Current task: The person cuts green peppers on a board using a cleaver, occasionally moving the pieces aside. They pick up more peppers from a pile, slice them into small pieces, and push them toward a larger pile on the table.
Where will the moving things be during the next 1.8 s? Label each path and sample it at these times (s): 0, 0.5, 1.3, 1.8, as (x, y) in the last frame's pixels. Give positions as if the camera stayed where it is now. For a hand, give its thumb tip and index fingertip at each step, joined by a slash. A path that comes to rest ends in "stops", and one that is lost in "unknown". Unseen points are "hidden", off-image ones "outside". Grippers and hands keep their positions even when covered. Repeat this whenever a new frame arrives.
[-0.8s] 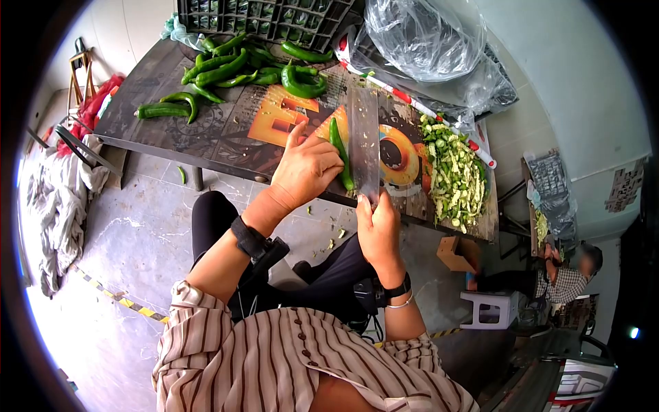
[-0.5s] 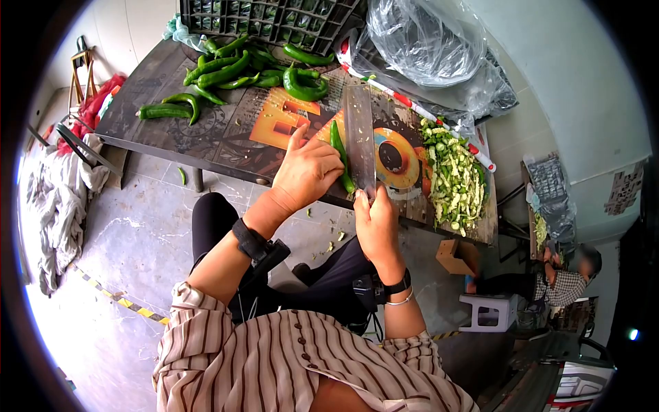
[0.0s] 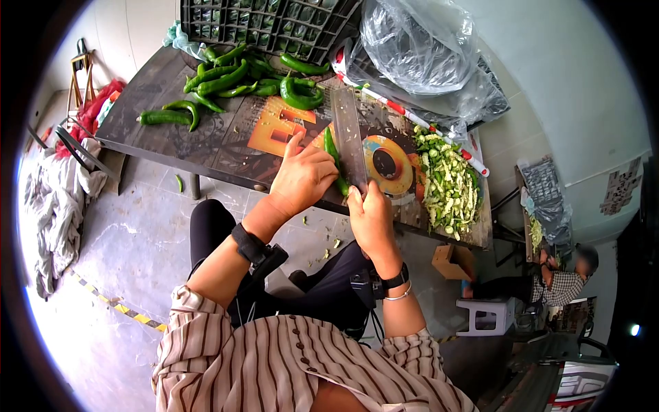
steel cleaver: (350, 144) (341, 132) (327, 117) (357, 105)
right hand: (351, 186)/(360, 191) (346, 171)/(356, 177) (335, 143)/(347, 149) (358, 135)/(361, 145)

